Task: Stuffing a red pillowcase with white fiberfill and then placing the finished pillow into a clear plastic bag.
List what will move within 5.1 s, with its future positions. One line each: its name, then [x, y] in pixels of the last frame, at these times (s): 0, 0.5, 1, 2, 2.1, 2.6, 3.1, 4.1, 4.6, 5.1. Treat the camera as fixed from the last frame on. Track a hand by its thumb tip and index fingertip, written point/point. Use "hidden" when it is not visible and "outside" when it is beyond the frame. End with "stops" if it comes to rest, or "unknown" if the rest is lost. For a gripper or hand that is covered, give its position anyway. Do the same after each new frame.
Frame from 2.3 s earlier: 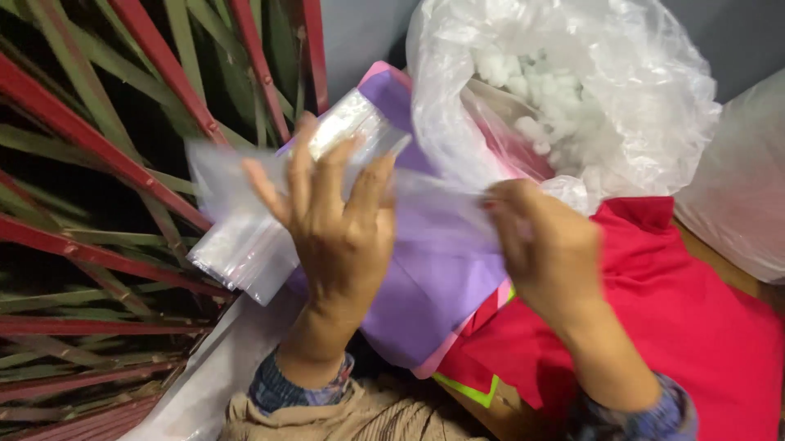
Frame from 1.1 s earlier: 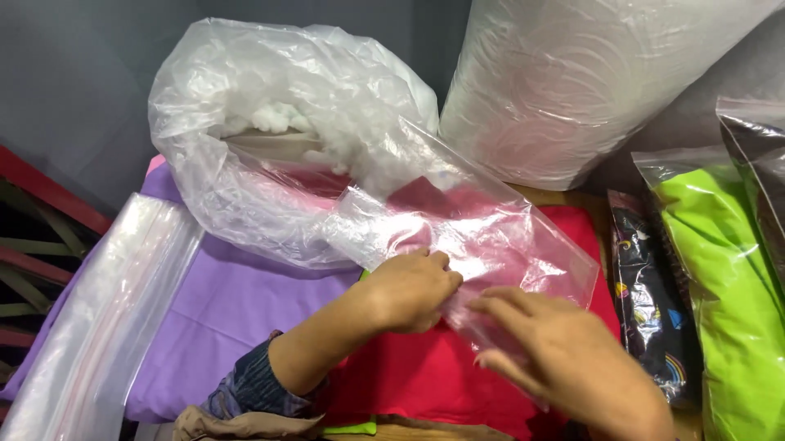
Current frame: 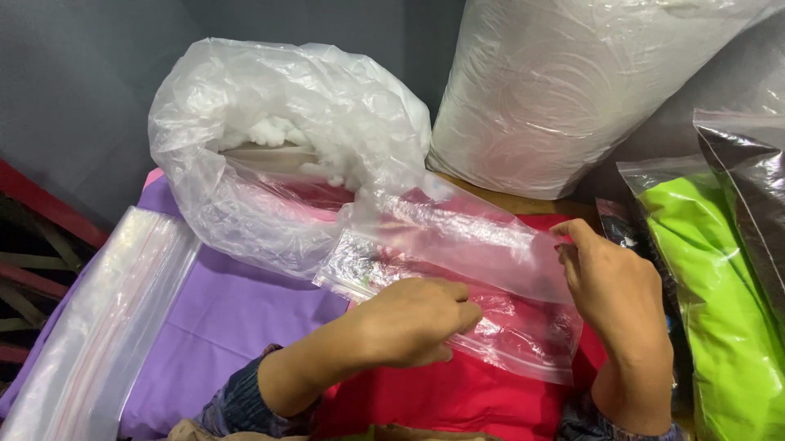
clear plastic zip bag: [460, 272] [471, 263] [452, 240] [425, 276] [424, 276] [443, 252] [451, 261] [486, 269] [493, 268] [306, 261]
left hand: [446, 344]/[455, 322] [435, 308]/[439, 311] [400, 241]/[401, 247] [458, 263]/[447, 269] [463, 263]/[449, 269] [461, 288]/[468, 273] [462, 330]/[466, 298] [457, 276]/[445, 281] [412, 262]/[462, 238] [319, 430]/[309, 366]
right hand: [563, 255]/[561, 236] [552, 310]/[551, 272] [563, 244]/[560, 229] [495, 293]/[495, 289] [492, 294]/[492, 280] [574, 260]/[571, 256] [611, 237]/[606, 229] [565, 306]/[571, 289] [584, 275]/[608, 227] [473, 286]/[500, 247]

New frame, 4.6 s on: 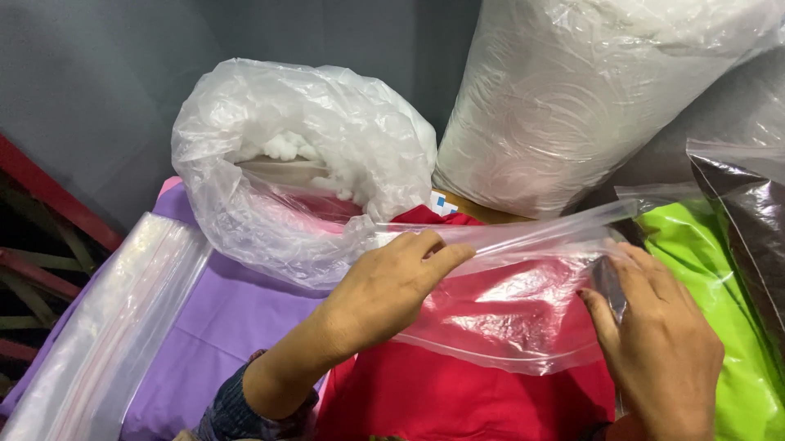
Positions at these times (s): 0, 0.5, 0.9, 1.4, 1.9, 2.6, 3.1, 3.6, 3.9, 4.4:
clear plastic zip bag: [497, 282] [318, 268] [314, 275] [315, 294] stops
red pillow: [472, 343] [472, 343] [472, 343] [498, 358] [503, 357] [494, 369] [565, 386] [511, 384] [510, 385] [505, 355]
left hand: [420, 273]/[469, 251] [336, 425]/[327, 364] [331, 374]/[328, 336] [444, 415]/[453, 377] [439, 382]/[444, 369] [438, 376]/[440, 365] [466, 372]/[455, 360] [428, 394]/[416, 342] [451, 431]/[448, 365] [484, 409]/[474, 416]
right hand: [586, 292]/[610, 245] [479, 298]/[506, 260] [493, 322]/[474, 286] [618, 356]/[604, 321] [541, 387]/[525, 341] [557, 358]/[594, 324] [619, 397]/[646, 349] [577, 366]/[602, 318] [510, 295]/[514, 259] [507, 269]/[510, 255]

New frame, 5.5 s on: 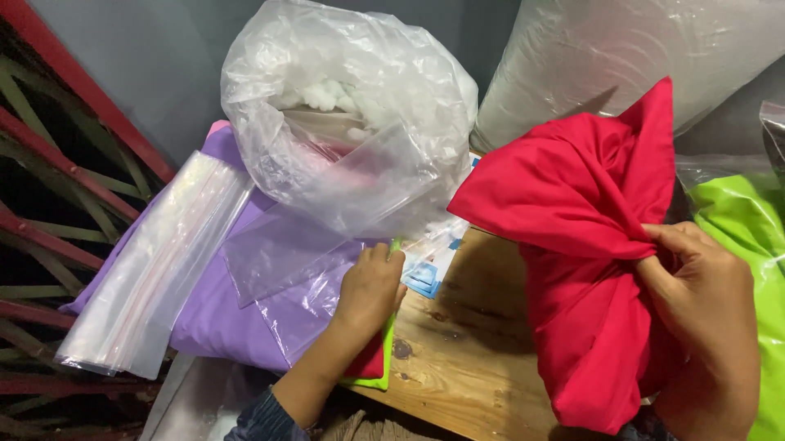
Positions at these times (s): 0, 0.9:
clear plastic zip bag: [341, 239] [400, 223]
red pillow: [589, 245] [538, 296]
left hand: [398, 287]/[393, 269] [459, 231]/[461, 232]
right hand: [638, 256]/[633, 232] [568, 308]/[561, 228]

